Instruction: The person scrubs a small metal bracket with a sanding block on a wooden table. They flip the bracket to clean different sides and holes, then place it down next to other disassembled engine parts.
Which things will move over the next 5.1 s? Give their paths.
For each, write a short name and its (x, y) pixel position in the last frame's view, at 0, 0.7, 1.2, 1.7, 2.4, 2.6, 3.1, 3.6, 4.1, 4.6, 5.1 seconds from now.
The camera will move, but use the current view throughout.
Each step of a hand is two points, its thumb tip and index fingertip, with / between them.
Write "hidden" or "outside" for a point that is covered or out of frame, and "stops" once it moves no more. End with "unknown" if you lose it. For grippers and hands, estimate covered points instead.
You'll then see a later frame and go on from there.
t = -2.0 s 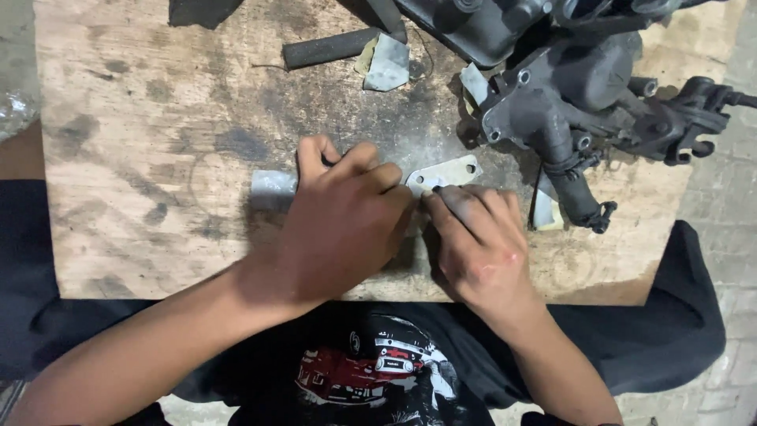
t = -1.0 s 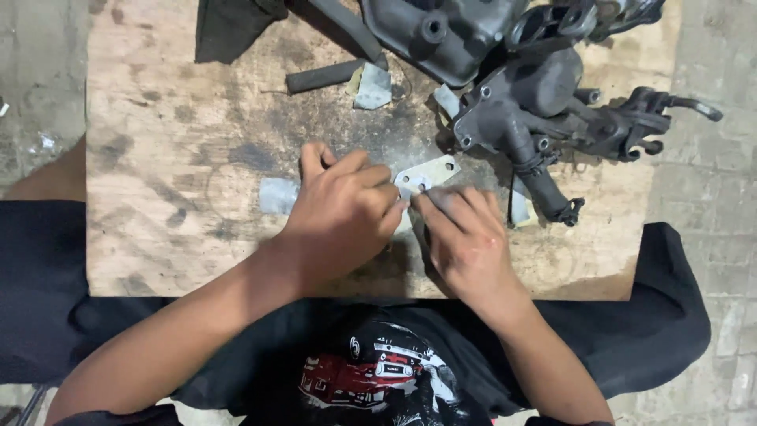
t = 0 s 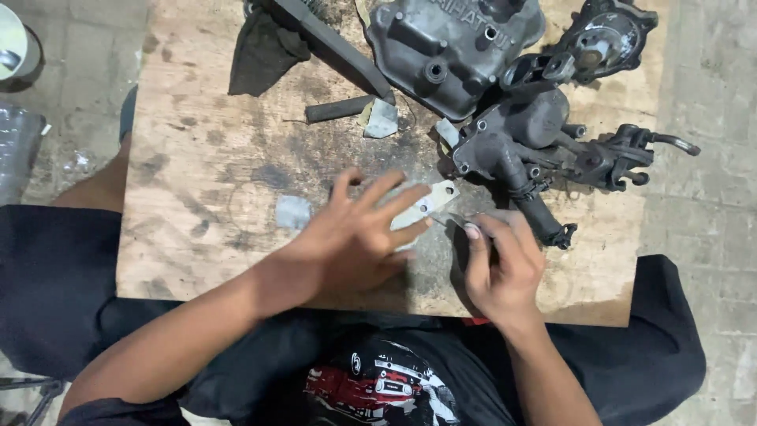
flat metal bracket with holes: (410, 213) (414, 224) (424, 229) (407, 248) (412, 254) (413, 251) (418, 243) (422, 237) (423, 236) (421, 240) (420, 244)
thin dark sanding strip: (452, 220) (453, 237) (449, 260) (447, 237) (434, 251) (433, 252) (431, 258) (429, 260) (437, 252) (437, 271) (436, 266)
left hand: (409, 256)/(430, 221) (385, 244)/(385, 225) (409, 251)/(432, 210) (394, 218)/(377, 211) (404, 285)/(408, 239) (407, 281)/(412, 237) (408, 289)/(422, 237) (407, 277)/(404, 252) (408, 278)/(407, 247) (406, 284)/(415, 240) (402, 295)/(415, 241)
right hand: (475, 230)/(472, 220) (472, 231)/(469, 216) (473, 259)/(469, 272) (473, 244)/(458, 240) (428, 249)/(422, 242) (434, 252)/(425, 247) (438, 262)/(428, 251) (442, 270)/(427, 251) (455, 264)/(437, 257) (443, 279)/(431, 261) (454, 281)/(440, 262)

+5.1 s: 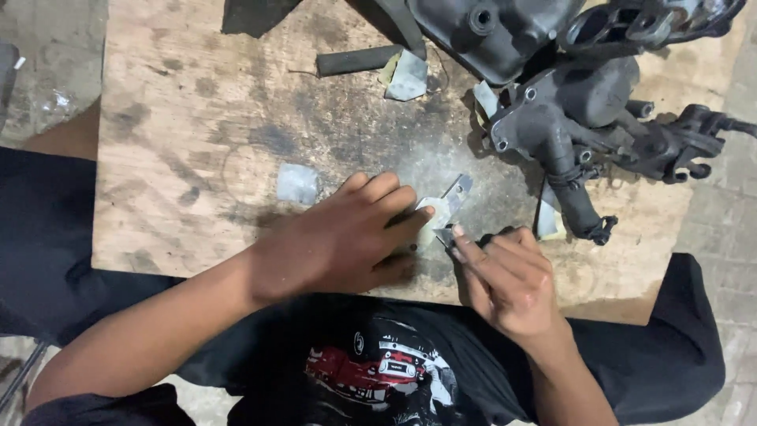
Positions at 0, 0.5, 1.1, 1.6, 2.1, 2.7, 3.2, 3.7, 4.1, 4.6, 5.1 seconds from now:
flat metal bracket with holes: (435, 215) (434, 196) (428, 195) (431, 194) stops
thin dark sanding strip: (448, 239) (457, 223) (459, 208) (447, 214) (448, 216) (449, 216) (445, 217) (460, 218) (458, 215) (458, 215) (448, 217)
left hand: (412, 272)/(429, 211) (414, 241)/(417, 189) (403, 230)/(391, 205) (405, 231)/(397, 205) stops
right hand: (466, 257)/(454, 235) (461, 236)/(461, 210) (459, 215)/(464, 212) (452, 223)/(452, 223) (456, 225)/(457, 229) (459, 228)/(457, 228) (456, 224)/(454, 230) (464, 226)/(466, 225) (462, 228)/(466, 228) (461, 227)/(465, 228) (452, 234)/(450, 227)

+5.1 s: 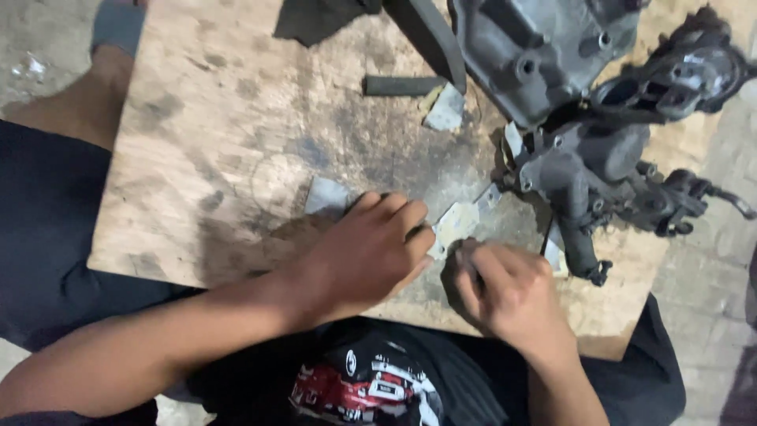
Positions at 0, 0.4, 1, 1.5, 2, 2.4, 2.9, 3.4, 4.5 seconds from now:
thin dark sanding strip: (465, 252) (462, 251) (470, 234) (477, 241) (465, 242) (472, 234) (466, 241) stops
right hand: (466, 268)/(467, 261) (466, 262)/(469, 264) (470, 248)/(471, 242) (481, 246)/(487, 260) (474, 238)/(479, 278) (482, 232)/(490, 262) (475, 236)/(481, 275) (471, 248)/(480, 274) (473, 246)/(480, 276)

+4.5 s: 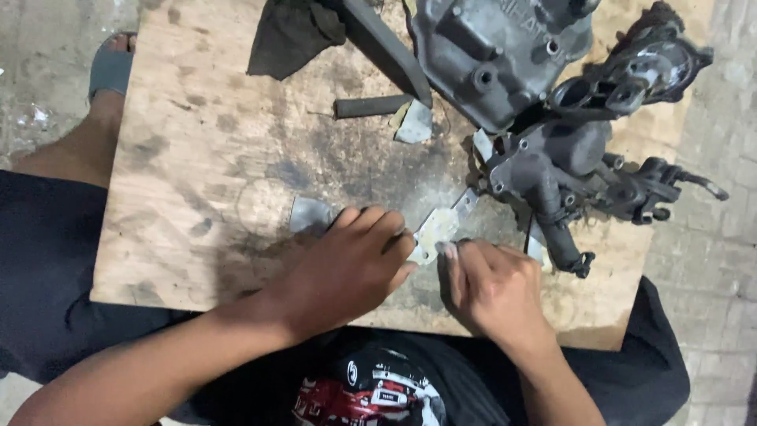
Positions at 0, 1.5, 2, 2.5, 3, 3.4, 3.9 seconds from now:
thin dark sanding strip: (447, 246) (464, 253) (457, 247) (459, 246) (447, 253) stops
left hand: (407, 272)/(403, 244) (426, 281)/(434, 225) (428, 295)/(426, 249) (408, 266)/(409, 228) (407, 264)/(403, 242) (408, 270)/(404, 244) (408, 271)/(408, 238)
right hand: (456, 246)/(465, 274) (476, 254)/(480, 268) (463, 253)/(470, 268) (465, 261)/(468, 269) (450, 258)/(454, 271) (460, 275)/(458, 281) (453, 263)/(453, 266)

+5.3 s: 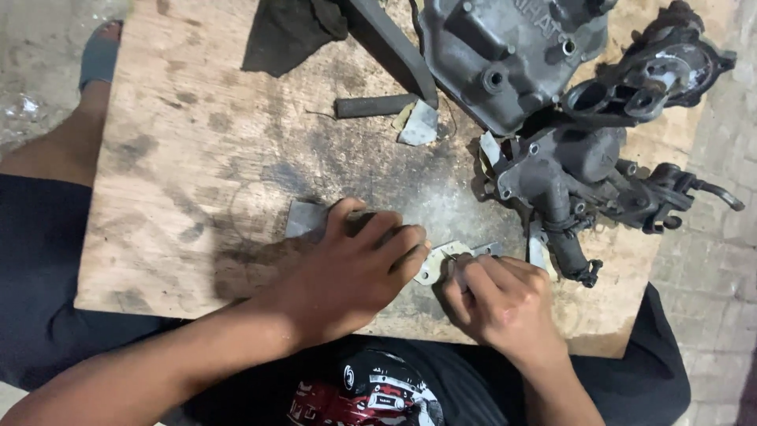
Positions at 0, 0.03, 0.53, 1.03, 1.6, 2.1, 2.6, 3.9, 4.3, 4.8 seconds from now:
flat metal bracket with holes: (435, 263) (434, 262) (430, 260) (423, 247) (423, 247) (423, 247) (423, 247) (430, 256) stops
thin dark sanding strip: (454, 262) (453, 261) (446, 256) (455, 255) (456, 246) (456, 228) (443, 224) (445, 237) stops
left hand: (364, 295)/(418, 244) (365, 294)/(418, 244) (399, 278)/(415, 239) (437, 242)/(424, 243) (431, 236)/(407, 226) (434, 237)/(410, 229) (424, 233)/(407, 217) (431, 234)/(420, 223) (425, 231)/(422, 225) (422, 231)/(421, 227)
right hand: (461, 272)/(462, 280) (458, 273)/(460, 280) (455, 266)/(464, 277) (472, 260)/(472, 247) (491, 258)/(496, 238) unknown

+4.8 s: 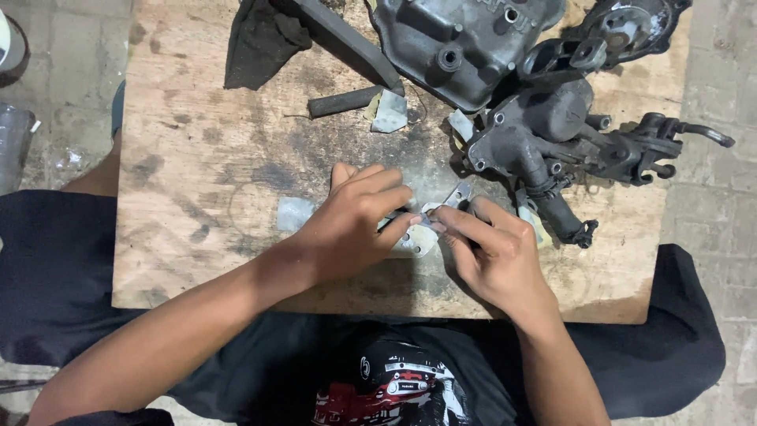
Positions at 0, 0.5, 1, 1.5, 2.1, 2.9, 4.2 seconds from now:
left hand: (412, 216)/(410, 212) (414, 216)/(413, 212) (415, 217)/(409, 211) (412, 218)/(408, 218) (409, 227)/(414, 216) (408, 256)/(411, 225) (416, 253)/(413, 221)

